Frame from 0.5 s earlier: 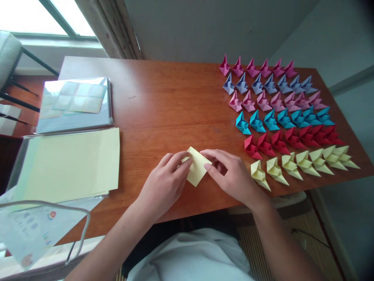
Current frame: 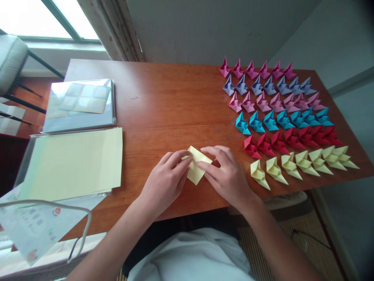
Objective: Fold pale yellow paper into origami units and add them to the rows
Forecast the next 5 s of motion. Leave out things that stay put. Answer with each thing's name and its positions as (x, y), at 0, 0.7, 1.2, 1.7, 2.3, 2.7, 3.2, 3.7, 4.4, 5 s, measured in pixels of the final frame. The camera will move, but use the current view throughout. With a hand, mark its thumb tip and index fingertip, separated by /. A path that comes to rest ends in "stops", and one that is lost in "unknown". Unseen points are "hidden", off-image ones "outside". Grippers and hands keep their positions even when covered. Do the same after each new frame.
left hand: (186, 167)/(195, 159) (193, 169)/(197, 168) (191, 172)/(198, 172) (196, 172)/(198, 173) (180, 170)/(181, 174) (182, 168)/(187, 160) (190, 161)/(192, 154) (192, 177)/(200, 161) (206, 186)/(200, 162) (215, 204)/(203, 166)
right hand: (205, 167)/(196, 165) (204, 168)/(197, 167) (211, 168)/(203, 167) (210, 167)/(206, 169) (208, 163)/(206, 168) (208, 162)/(207, 167) (204, 159)/(208, 166) (202, 158)/(207, 163) (202, 156)/(208, 162) (193, 150)/(202, 152)

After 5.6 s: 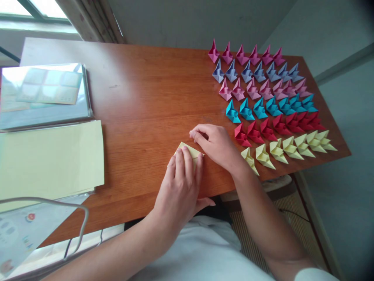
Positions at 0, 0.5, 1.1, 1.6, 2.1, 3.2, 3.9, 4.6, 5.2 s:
folded pale yellow paper: (188, 154) (188, 154) (187, 161) (185, 161) (189, 163) (190, 161) (180, 168) (177, 159) (177, 158)
left hand: (209, 202)/(199, 154) (208, 203)/(197, 155) (192, 202)/(180, 165) (174, 197)/(168, 167) (187, 159)/(185, 143) (173, 162)/(182, 160) (171, 174)/(178, 165) (168, 163)/(173, 155) (167, 160)/(173, 152)
right hand: (191, 132)/(191, 142) (214, 165)/(199, 154) (211, 165)/(200, 155) (209, 164)/(200, 156) (206, 156)/(199, 155) (208, 163)/(196, 163) (194, 171)/(187, 166) (188, 159)/(189, 162) (185, 154)/(190, 162)

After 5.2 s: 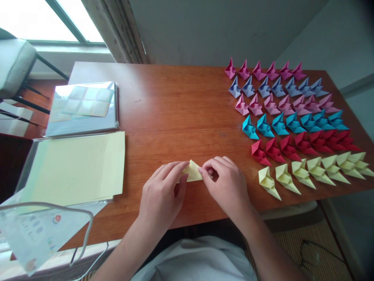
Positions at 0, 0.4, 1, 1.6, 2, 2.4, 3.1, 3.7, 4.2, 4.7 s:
left hand: (183, 173)/(189, 166) (185, 176)/(191, 169) (192, 188)/(194, 173) (194, 190)/(194, 171) (198, 198)/(196, 174) (212, 209)/(203, 179) unknown
right hand: (200, 168)/(205, 176) (201, 167)/(206, 176) (200, 167)/(205, 175) (193, 161)/(199, 164) (194, 161)/(199, 165) (194, 161)/(200, 166) (194, 161)/(192, 164) (194, 160)/(192, 164) (215, 160)/(205, 160) (222, 186)/(209, 175)

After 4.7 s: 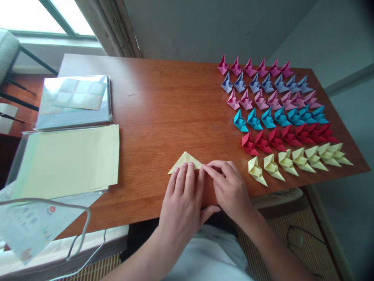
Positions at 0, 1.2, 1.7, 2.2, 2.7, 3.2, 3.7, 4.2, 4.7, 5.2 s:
folded pale yellow paper: (186, 162) (190, 165) (189, 161) (193, 164) (192, 165) (186, 163) (186, 164) (189, 169) (187, 173) (188, 184)
left hand: (219, 208)/(202, 170) (187, 174)/(192, 159) (187, 168)/(189, 154) (196, 169)/(200, 152) (195, 167)/(199, 152) (192, 168)/(195, 152) (193, 163)/(193, 150) (199, 170)/(202, 158) (202, 174)/(199, 163) (206, 181)/(200, 178)
right hand: (214, 175)/(201, 165) (205, 166)/(203, 169) (209, 166)/(204, 158) (199, 172)/(194, 154) (201, 173)/(191, 155) (197, 176)/(188, 160) (207, 170)/(205, 157) (205, 162)/(199, 157) (204, 167)/(200, 164) (202, 183)/(200, 176)

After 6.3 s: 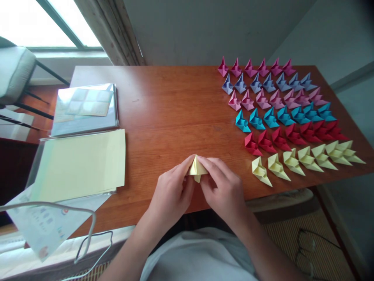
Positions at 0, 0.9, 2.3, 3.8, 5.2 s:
folded pale yellow paper: (197, 168) (199, 171) (208, 175) (202, 164) (201, 166)
left hand: (193, 175)/(200, 158) (209, 175)/(204, 164) (204, 180)/(205, 178) (205, 172)/(200, 174) (203, 174)/(203, 177)
right hand: (207, 173)/(195, 157) (214, 176)/(202, 162) (205, 169)/(204, 169) (211, 155)/(208, 159) (204, 154)/(204, 153)

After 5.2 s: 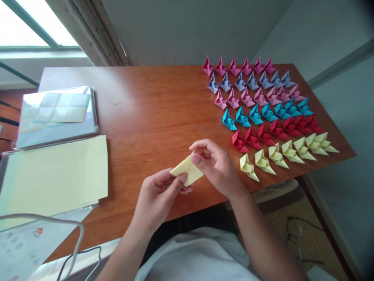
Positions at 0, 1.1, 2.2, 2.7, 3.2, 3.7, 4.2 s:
folded pale yellow paper: (188, 169) (183, 172) stops
left hand: (191, 177)/(191, 181) (175, 171)/(177, 163) (175, 181)/(182, 172) (173, 181)/(181, 174) (170, 179)/(180, 173) (175, 174)/(180, 174) (174, 170)/(177, 161)
right hand: (190, 157)/(191, 156) (189, 166)/(189, 171) (186, 170)/(178, 159) (186, 176)/(180, 169) (185, 181)/(185, 176) (188, 172)/(185, 175) (185, 167)/(185, 169)

